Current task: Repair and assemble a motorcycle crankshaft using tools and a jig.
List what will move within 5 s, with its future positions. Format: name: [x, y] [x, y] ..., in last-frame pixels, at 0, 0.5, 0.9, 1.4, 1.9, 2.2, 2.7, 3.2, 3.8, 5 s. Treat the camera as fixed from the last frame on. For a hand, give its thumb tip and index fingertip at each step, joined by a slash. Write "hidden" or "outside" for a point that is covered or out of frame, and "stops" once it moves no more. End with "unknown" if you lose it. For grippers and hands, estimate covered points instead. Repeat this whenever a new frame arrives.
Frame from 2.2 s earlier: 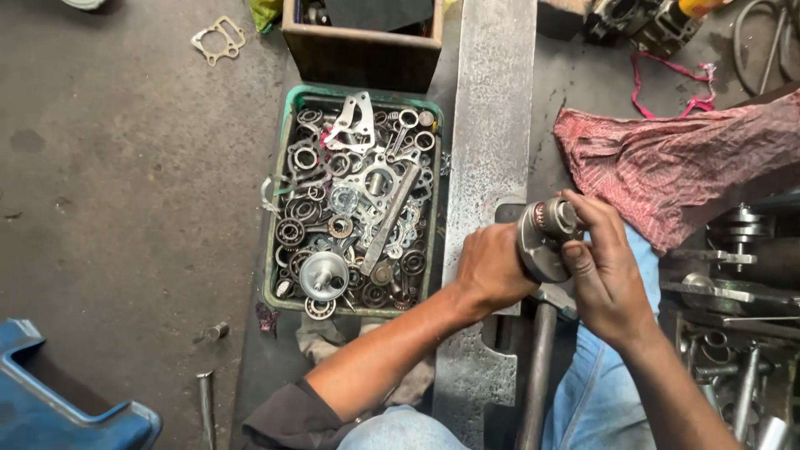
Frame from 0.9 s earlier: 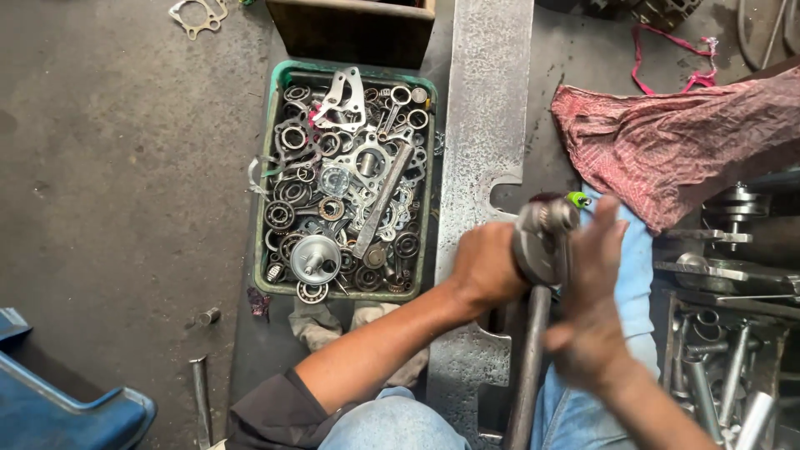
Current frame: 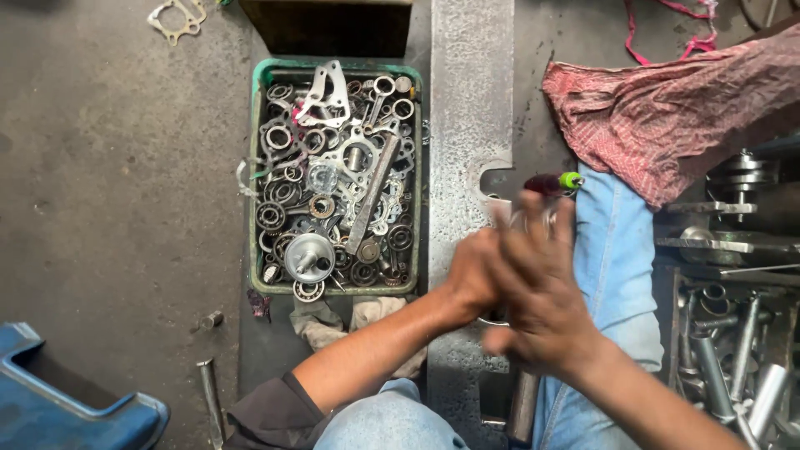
crankshaft half with connecting rod: [515, 256] [525, 240] [537, 279] [544, 280] [540, 282] [535, 274] [526, 258] [538, 253] hidden [553, 284]
left hand: [536, 269]/[522, 261] [532, 275]/[525, 254] [531, 282]/[519, 273] [535, 287]/[526, 273] [529, 291]/[523, 276] [525, 274]/[515, 267] [529, 267]/[520, 259] [540, 268]/[521, 260] [521, 267]/[511, 258] [538, 279]/[534, 263]
right hand: [483, 332]/[477, 233] [609, 232]/[572, 165] [530, 167]/[519, 87] [544, 166]/[553, 76] [529, 176]/[546, 79] [503, 379]/[557, 210] [502, 383]/[545, 220] [520, 354]/[588, 219] [478, 347]/[524, 199] [489, 205]/[527, 83]

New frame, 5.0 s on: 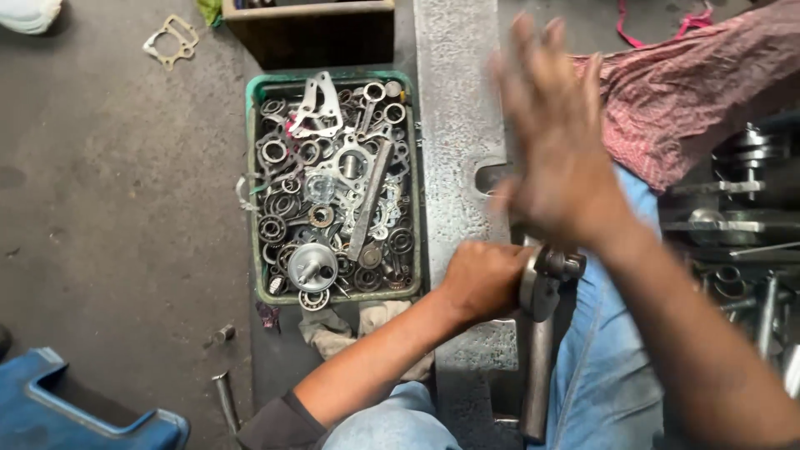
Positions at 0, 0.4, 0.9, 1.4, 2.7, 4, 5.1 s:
crankshaft half with connecting rod: [542, 280] [538, 267] [533, 252] [540, 270] [503, 219] [530, 258] [527, 268]
left hand: [534, 275]/[528, 259] [518, 250]/[515, 240] [521, 243]/[518, 234] [536, 263]/[532, 246] [517, 239]/[504, 233] [497, 249]/[491, 251] [502, 252]/[497, 252]
right hand: [467, 207]/[493, 84] [477, 379]/[500, 218] [602, 272]/[588, 179] [596, 165]/[582, 71] [542, 253]/[544, 220] [587, 269]/[558, 237] [576, 308]/[538, 264]

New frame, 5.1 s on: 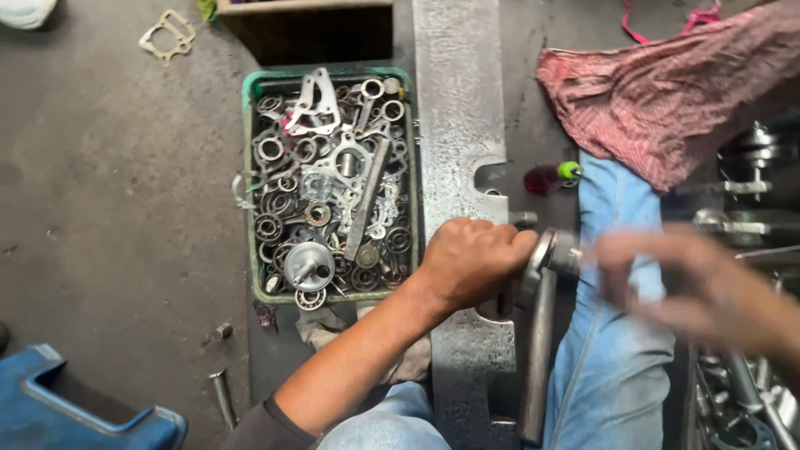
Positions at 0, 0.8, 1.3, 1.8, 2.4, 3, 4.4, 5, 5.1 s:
crankshaft half with connecting rod: [542, 262] [533, 261] [518, 248] [523, 252] [517, 224] [530, 236] [521, 232] [511, 231] [522, 256]
left hand: [517, 245]/[511, 246] [510, 238]/[503, 240] [515, 242]/[520, 214] [500, 241]/[500, 233] [504, 232]/[506, 217] [527, 260]/[511, 253] [513, 244]/[509, 228] [496, 233]/[496, 220] [506, 256]/[517, 235]
right hand: [592, 306]/[555, 259] [601, 337]/[555, 285] [570, 350]/[528, 313] [592, 330]/[535, 305] [585, 337]/[546, 285] [631, 241]/[633, 204] [577, 296]/[554, 255] [557, 294]/[525, 268] [564, 256]/[536, 226]

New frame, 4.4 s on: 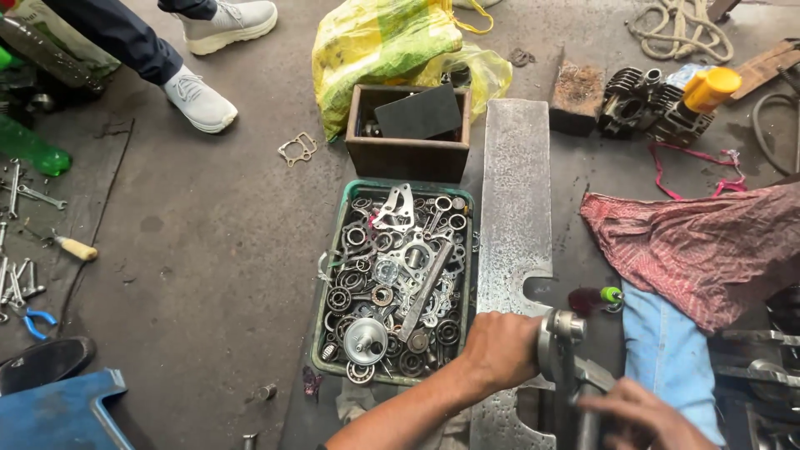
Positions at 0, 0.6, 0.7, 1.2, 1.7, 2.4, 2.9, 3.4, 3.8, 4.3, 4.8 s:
crankshaft half with connecting rod: [558, 345] [547, 339] [558, 362] [564, 365] [567, 368] [555, 342] [554, 333] [551, 324] [557, 341] [542, 336] [546, 344]
left hand: [549, 351]/[546, 336] [533, 340]/[533, 328] [543, 363]/[553, 344] [545, 364]/[557, 344] [548, 368]/[564, 349] [535, 350]/[541, 334] [529, 340]/[536, 327] [532, 340]/[532, 331] [532, 349]/[536, 337] stops
right hand: [619, 424]/[592, 375] [595, 409]/[561, 377] [597, 364]/[569, 330] [608, 378]/[576, 344] [612, 355]/[587, 319] [619, 386]/[595, 345] [613, 383]/[592, 349] [611, 393]/[588, 356] [612, 362]/[593, 326] [601, 399]/[578, 356] [601, 414]/[572, 382]

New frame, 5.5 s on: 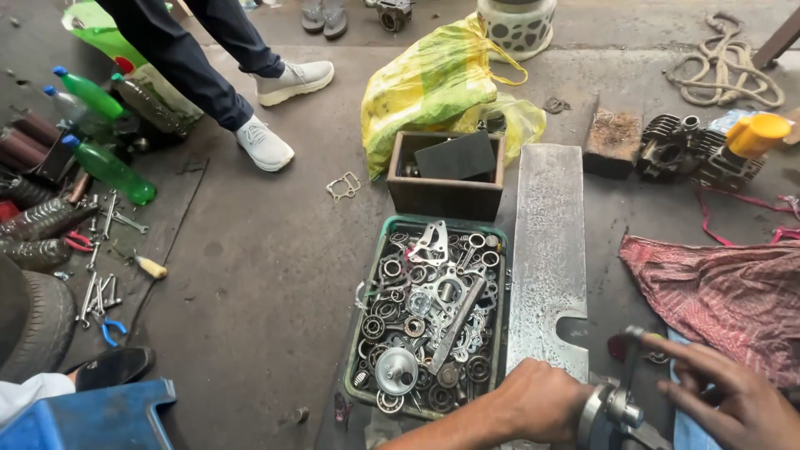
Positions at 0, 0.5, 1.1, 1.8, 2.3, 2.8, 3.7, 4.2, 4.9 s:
crankshaft half with connecting rod: [602, 415] [594, 407] [588, 382] [593, 377] [596, 393] [588, 399] [605, 376] [635, 378] [640, 369]
left hand: [576, 426]/[585, 401] [560, 405]/[576, 386] [580, 393]/[577, 372] [577, 376]/[581, 362] [583, 399]/[593, 378] [588, 398]/[579, 383] [595, 380]/[589, 361] [541, 308]/[530, 266] [630, 225]/[631, 178]
right hand: [660, 405]/[640, 357] [646, 404]/[621, 352] [665, 398]/[646, 346] outside/[598, 430] outside/[593, 442] [674, 406]/[644, 351] [630, 399]/[645, 348] [613, 385]/[620, 350] [663, 395]/[686, 369]

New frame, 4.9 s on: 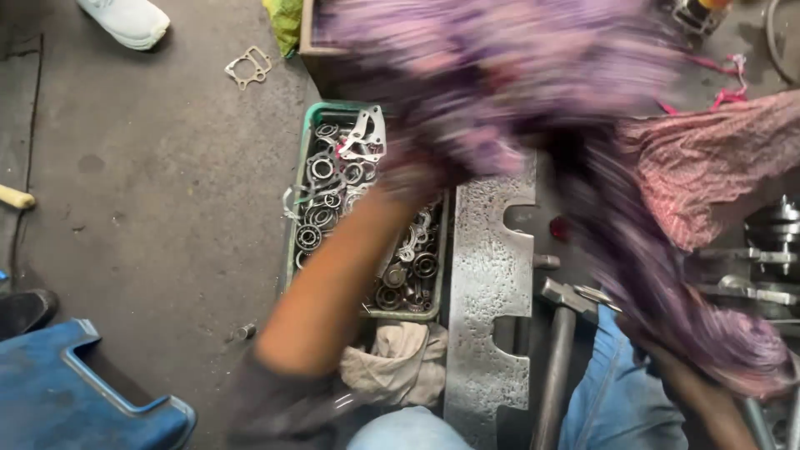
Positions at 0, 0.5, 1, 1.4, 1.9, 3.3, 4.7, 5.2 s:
crankshaft half with connecting rod: [600, 299] [536, 245] [523, 242] stops
round steel crankshaft half with shaft: [350, 303] [350, 303] [350, 303] [350, 303] [350, 303] [340, 279] [628, 341] [600, 350]
purple patterned cloth: [525, 94] [228, 252] [443, 316] [436, 293] [391, 301] [571, 353] [555, 343] [621, 362]
left hand: [609, 155]/[611, 94] [224, 240]/[246, 192] [473, 306]/[465, 279] [450, 311]/[439, 285] [439, 286]/[439, 262] [329, 281]/[315, 285] [600, 365]/[600, 344] [605, 390]/[570, 363]
right hand: [620, 321]/[642, 292] [524, 267]/[541, 210] [441, 349]/[452, 287] [472, 294]/[426, 287] [398, 336]/[413, 275] [562, 361]/[546, 326] [606, 343]/[582, 311] [716, 372]/[633, 315]

